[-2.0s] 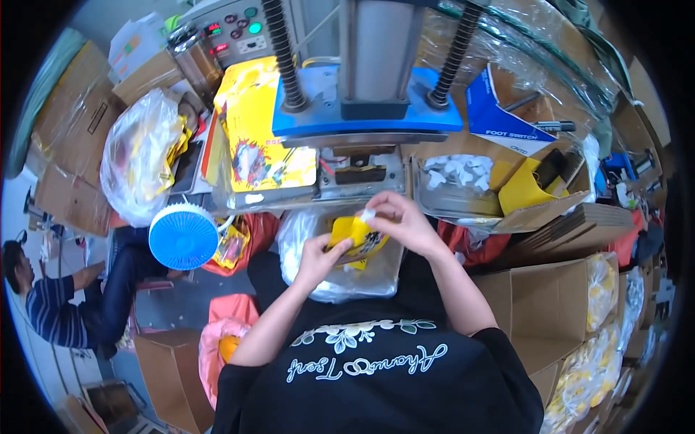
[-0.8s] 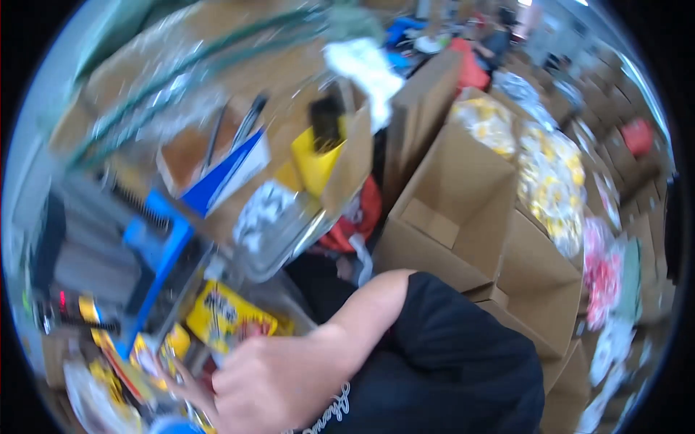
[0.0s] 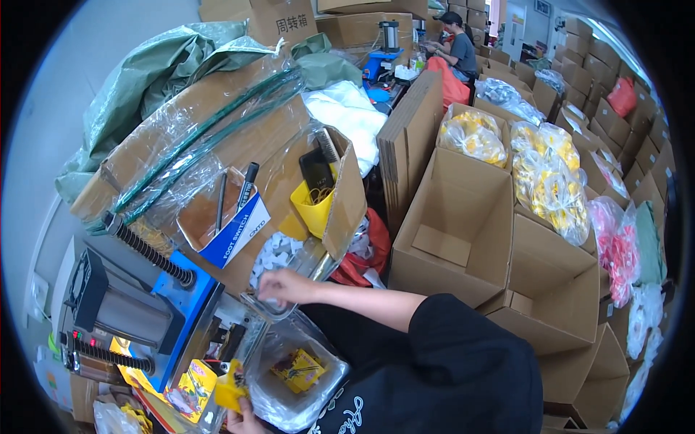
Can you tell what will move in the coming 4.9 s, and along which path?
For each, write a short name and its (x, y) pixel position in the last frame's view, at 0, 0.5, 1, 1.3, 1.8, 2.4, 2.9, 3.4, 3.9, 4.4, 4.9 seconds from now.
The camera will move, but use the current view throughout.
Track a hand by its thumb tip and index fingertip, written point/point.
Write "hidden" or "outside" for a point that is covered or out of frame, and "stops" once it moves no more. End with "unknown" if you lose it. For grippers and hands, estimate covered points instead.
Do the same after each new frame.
yellow printed pouch: (230, 388) (279, 378) (277, 373) (268, 371) (249, 364) (249, 364) hidden hidden hidden hidden hidden
yellow printed pouch: (182, 387) (182, 387) (182, 387) (182, 387) (182, 387) (242, 382) (277, 363) (254, 358) (254, 358) hidden hidden
yellow printed pouch: hidden hidden hidden hidden hidden (167, 390) (167, 390) (167, 390) (197, 394) (262, 387) (245, 376)
white plastic spout: (261, 294) (260, 362) (271, 357) (242, 338) hidden hidden hidden hidden hidden hidden hidden
white plastic spout: hidden hidden hidden hidden hidden (273, 286) (238, 344) hidden hidden hidden hidden
white plastic spout: hidden hidden hidden hidden hidden hidden hidden hidden (278, 275) (266, 357) hidden
left hand: (243, 397)/(236, 391) (279, 390)/(271, 384) (289, 381)/(288, 381) (269, 368)/(274, 365) (232, 365)/(230, 361) (250, 396)/(247, 394) (264, 369)/(270, 368) (220, 376)/(220, 372) (225, 410)/(222, 407) (280, 380)/(287, 383) (239, 353)/(248, 350)
right hand: (264, 296)/(265, 295) (273, 374)/(262, 368) (273, 361)/(268, 358) (262, 338)/(242, 320) (292, 260)/(284, 249) (277, 289)/(267, 282) (256, 338)/(242, 323) (271, 272)/(264, 263) (282, 278)/(275, 269) (270, 361)/(258, 356) (275, 269)/(267, 257)

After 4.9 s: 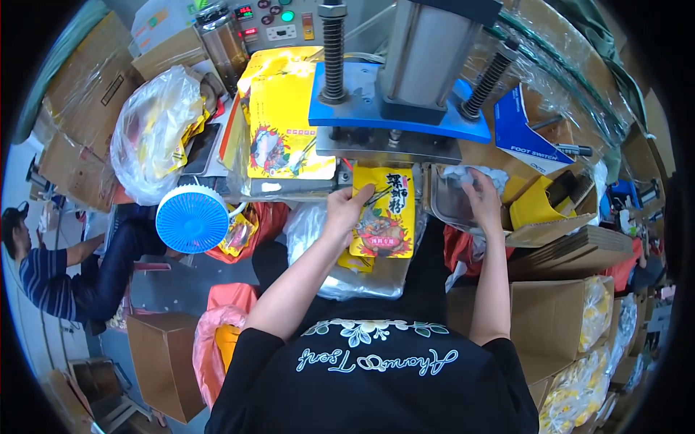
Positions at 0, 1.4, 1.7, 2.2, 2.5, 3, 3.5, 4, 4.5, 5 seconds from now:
yellow printed pouch: (285, 125) (382, 215) (414, 220) (476, 252) (476, 252) hidden hidden hidden hidden hidden
yellow printed pouch: hidden (294, 128) (294, 128) (331, 180) (395, 207) (381, 234) (373, 211) (384, 211) hidden hidden
yellow printed pouch: hidden hidden hidden hidden (291, 133) (291, 133) (291, 133) (293, 159) (372, 228) (389, 231)
white plastic spout: hidden hidden hidden hidden (408, 190) (385, 197) hidden hidden hidden hidden
white plastic spout: hidden hidden hidden hidden hidden hidden hidden hidden (401, 217) (408, 198)
left hand: (371, 185)/(375, 193) (371, 202)/(372, 205) (344, 187)/(349, 188) (295, 200)/(284, 180) (330, 213)/(331, 209) (363, 226)/(359, 230) (360, 185)/(361, 189) (297, 202)/(298, 187) (355, 240)/(355, 236) (377, 231)/(376, 231)
right hand: (465, 184)/(470, 171) (435, 199)/(437, 180) (431, 180)/(438, 167) (430, 177)/(440, 180) (405, 202)/(408, 187) (399, 217)/(400, 199) (483, 185)/(491, 172) (468, 191)/(470, 183) (405, 223)/(404, 211) (406, 208)/(402, 193)

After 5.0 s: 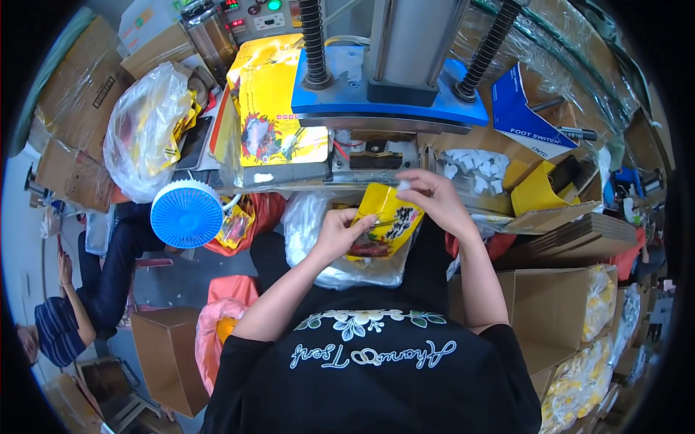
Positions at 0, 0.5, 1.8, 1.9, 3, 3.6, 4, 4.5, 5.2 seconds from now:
yellow printed pouch: (384, 220) (373, 199) hidden hidden hidden hidden hidden hidden hidden
yellow printed pouch: (276, 114) (276, 114) (379, 194) (380, 195) hidden hidden hidden hidden hidden
yellow printed pouch: hidden hidden (273, 114) (273, 114) (375, 230) (374, 196) (374, 196) hidden hidden
yellow printed pouch: hidden hidden hidden hidden (276, 120) (276, 120) (282, 158) (372, 226) (368, 195)
white plastic spout: hidden hidden hidden hidden hidden hidden (468, 175) (383, 211) hidden
left hand: (373, 219)/(373, 220) (362, 178)/(367, 183) (369, 179)/(372, 183) (370, 178)/(373, 180) (366, 228)/(363, 229) (350, 172)/(352, 176) (280, 186)/(277, 175) (346, 231)/(341, 230) (348, 171)/(348, 170)
right hand: (402, 196)/(398, 180) (438, 201)/(439, 191) (450, 168)/(454, 157) (449, 171)/(452, 162) (392, 213)/(389, 199) (467, 189)/(470, 186) (462, 181)/(465, 170) (382, 217)/(378, 206) (471, 169)/(475, 160)

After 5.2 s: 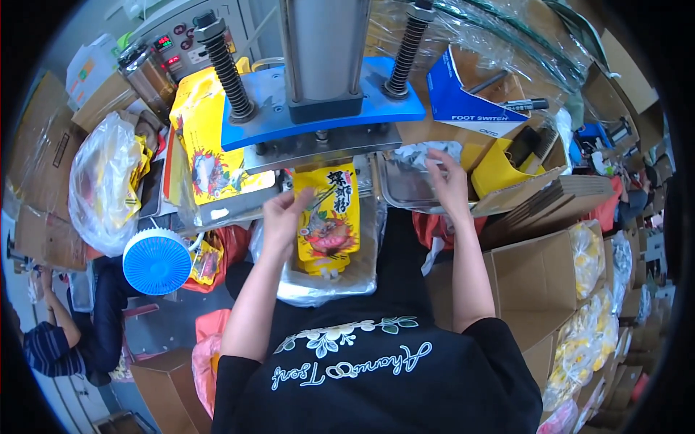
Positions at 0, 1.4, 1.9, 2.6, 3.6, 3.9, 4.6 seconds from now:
yellow printed pouch: (217, 152) (338, 209) (338, 209) hidden hidden hidden hidden
yellow printed pouch: hidden (224, 152) (237, 186) (334, 230) (336, 206) hidden hidden
yellow printed pouch: hidden hidden hidden (224, 144) (271, 203) (330, 240) (330, 203)
white plastic spout: hidden hidden (438, 171) (338, 183) hidden hidden hidden
white plastic spout: hidden hidden hidden hidden (386, 177) (345, 219) hidden
left hand: (303, 191)/(304, 189) (318, 193)/(323, 194) (249, 218)/(243, 205) (328, 225)/(328, 226) (270, 222)/(267, 219) (323, 248)/(323, 246) (288, 184)/(275, 172)
right hand: (427, 163)/(430, 153) (437, 163)/(441, 148) (432, 175)/(434, 160) (357, 194)/(362, 173) (388, 186)/(387, 173) (347, 229)/(341, 218) (395, 165)/(396, 155)

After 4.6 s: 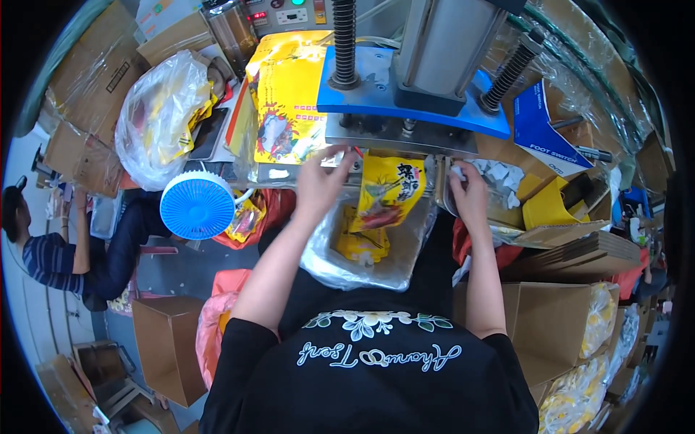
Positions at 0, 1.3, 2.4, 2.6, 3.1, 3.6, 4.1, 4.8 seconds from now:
yellow printed pouch: (291, 111) (394, 196) hidden hidden hidden hidden hidden hidden
yellow printed pouch: hidden (300, 109) (387, 205) (403, 223) (388, 219) (390, 211) (395, 194) hidden
yellow printed pouch: hidden hidden (293, 105) (293, 105) (293, 105) (293, 105) (293, 105) (359, 198)
white plastic spout: hidden hidden (475, 177) (434, 206) (417, 206) (399, 158) hidden hidden
left hand: (352, 163)/(340, 149) (391, 181)/(392, 183) (372, 216)/(369, 210) (389, 231)/(386, 227) (376, 227)/(374, 224) (386, 195)/(387, 199) (336, 150)/(330, 135) (354, 215)/(352, 209)
right hand: (454, 173)/(458, 164) (477, 184)/(479, 173) (476, 186)/(476, 177) (438, 206)/(435, 195) (418, 209)/(418, 198) (440, 192)/(445, 170) (485, 174)/(488, 163) (444, 195)/(448, 183)

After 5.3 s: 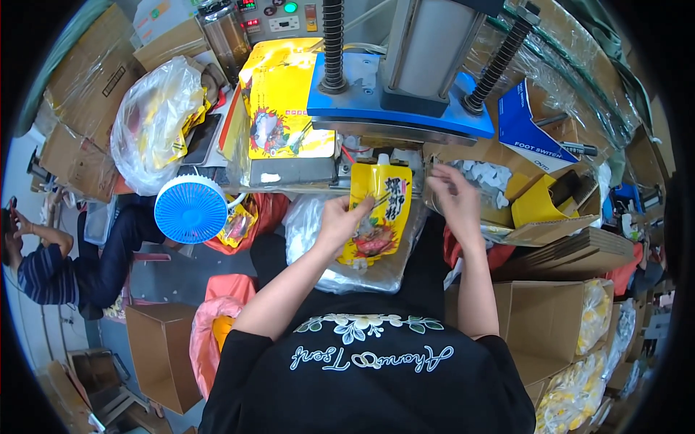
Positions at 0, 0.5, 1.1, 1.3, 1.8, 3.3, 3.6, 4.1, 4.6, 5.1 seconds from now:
yellow printed pouch: (376, 214) (379, 195) (379, 195) hidden hidden hidden hidden hidden hidden hidden
yellow printed pouch: (285, 111) (285, 111) (355, 207) (374, 232) (388, 201) hidden hidden hidden hidden hidden
yellow printed pouch: hidden hidden (287, 109) (287, 109) (287, 109) (381, 224) (381, 200) (384, 199) hidden hidden
yellow printed pouch: hidden hidden hidden hidden hidden (286, 110) (286, 110) (307, 137) (372, 207) (370, 218)
white plastic spout: hidden (451, 187) (397, 203) (389, 210) hidden hidden hidden hidden hidden hidden
white plastic spout: hidden hidden hidden hidden hidden hidden hidden (468, 184) (420, 203) (382, 170)
left hand: (373, 202)/(372, 205) (326, 158)/(314, 137) (348, 225)/(344, 222) (362, 233)/(360, 232) (383, 179)/(384, 181) (371, 222)/(371, 224) (373, 186)/(374, 189) (320, 191)/(305, 163) (366, 225)/(362, 220) (363, 205)/(363, 209)
right hand: (433, 183)/(436, 169) (451, 194)/(451, 177) (404, 210)/(407, 195) (393, 217)/(393, 200) (491, 186)/(497, 175) (417, 203)/(418, 179) (468, 181)/(470, 169) (467, 184)/(467, 174) (425, 204)/(424, 194) (417, 202)/(422, 177)

